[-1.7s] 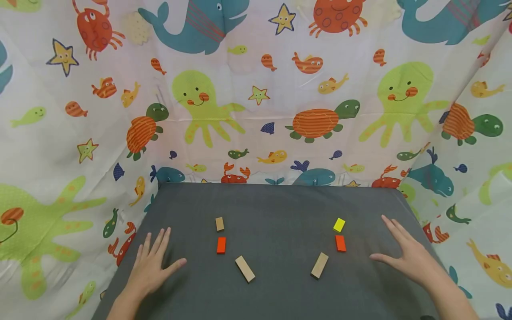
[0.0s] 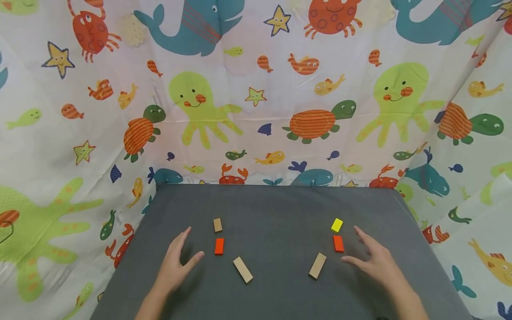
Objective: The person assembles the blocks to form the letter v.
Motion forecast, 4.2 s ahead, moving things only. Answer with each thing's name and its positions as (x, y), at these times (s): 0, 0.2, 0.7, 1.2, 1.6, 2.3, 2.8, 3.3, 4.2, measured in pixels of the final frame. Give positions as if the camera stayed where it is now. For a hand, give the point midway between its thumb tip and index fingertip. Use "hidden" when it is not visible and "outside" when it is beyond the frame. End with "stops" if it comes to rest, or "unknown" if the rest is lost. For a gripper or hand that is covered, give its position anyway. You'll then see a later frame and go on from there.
right hand: (348, 242) (347, 241) (342, 243) (338, 244) (334, 246) (327, 249) (323, 251) (321, 254) (317, 261)

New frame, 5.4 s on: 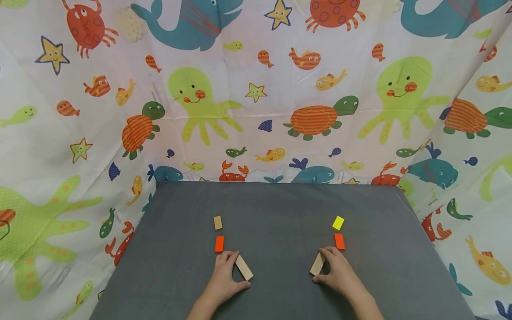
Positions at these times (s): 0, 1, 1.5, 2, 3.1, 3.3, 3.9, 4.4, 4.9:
long natural wooden block: (244, 268) (245, 263) (246, 260) (247, 258) (252, 253) (252, 251) (256, 250) (260, 249) (263, 247)
long natural wooden block: (318, 264) (314, 259) (310, 255) (306, 253) (294, 248) (293, 246) (288, 246) (284, 246) (281, 246)
left hand: (248, 266) (248, 261) (249, 257) (251, 255) (255, 250) (256, 249) (260, 247) (263, 246) (266, 245)
right hand: (317, 263) (314, 258) (310, 254) (305, 252) (295, 246) (293, 245) (289, 244) (285, 245) (282, 246)

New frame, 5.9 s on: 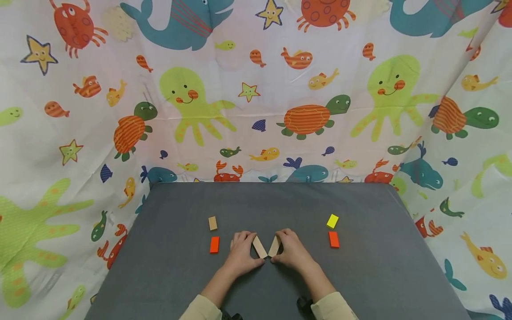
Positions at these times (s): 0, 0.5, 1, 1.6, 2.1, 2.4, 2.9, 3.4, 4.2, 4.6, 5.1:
right hand: (275, 245) (275, 244) (282, 235) (296, 230) (307, 226) (315, 226) (323, 224) (331, 229) (333, 238) stops

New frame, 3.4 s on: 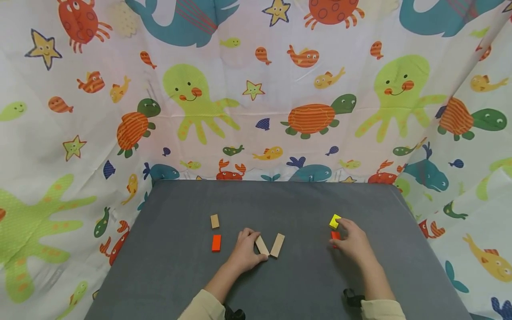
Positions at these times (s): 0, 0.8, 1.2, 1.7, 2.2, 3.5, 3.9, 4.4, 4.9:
small red-orange block: (335, 236) (335, 236) (336, 240) (332, 241) (325, 239) (318, 233) (313, 231) (309, 230) (306, 228)
right hand: (334, 229) (336, 239) (336, 240) (333, 240) (326, 238) (318, 232) (314, 231) (309, 230) (306, 228)

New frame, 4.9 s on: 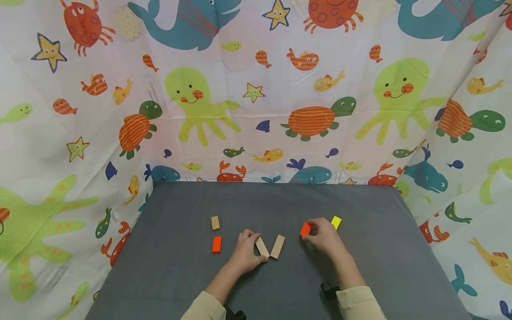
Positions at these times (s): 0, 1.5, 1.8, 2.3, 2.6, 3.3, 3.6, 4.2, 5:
small red-orange block: (306, 229) (297, 228) (295, 227) (291, 227) (288, 228) (285, 228) stops
right hand: (306, 229) (298, 227) (296, 227) (291, 227) (289, 227) (286, 228) stops

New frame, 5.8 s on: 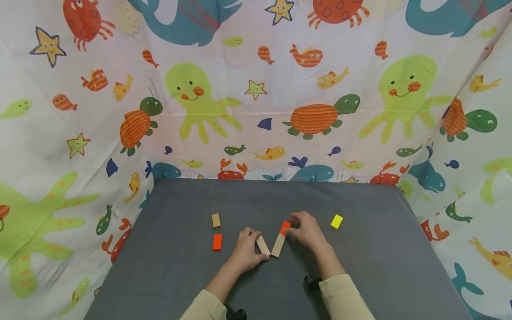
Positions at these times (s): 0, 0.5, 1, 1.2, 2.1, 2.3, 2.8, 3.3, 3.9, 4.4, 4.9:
right hand: (289, 221) (293, 218) (300, 218) (301, 218) (307, 215) (309, 215) (314, 217) (317, 217) (323, 217) (329, 218) (332, 218)

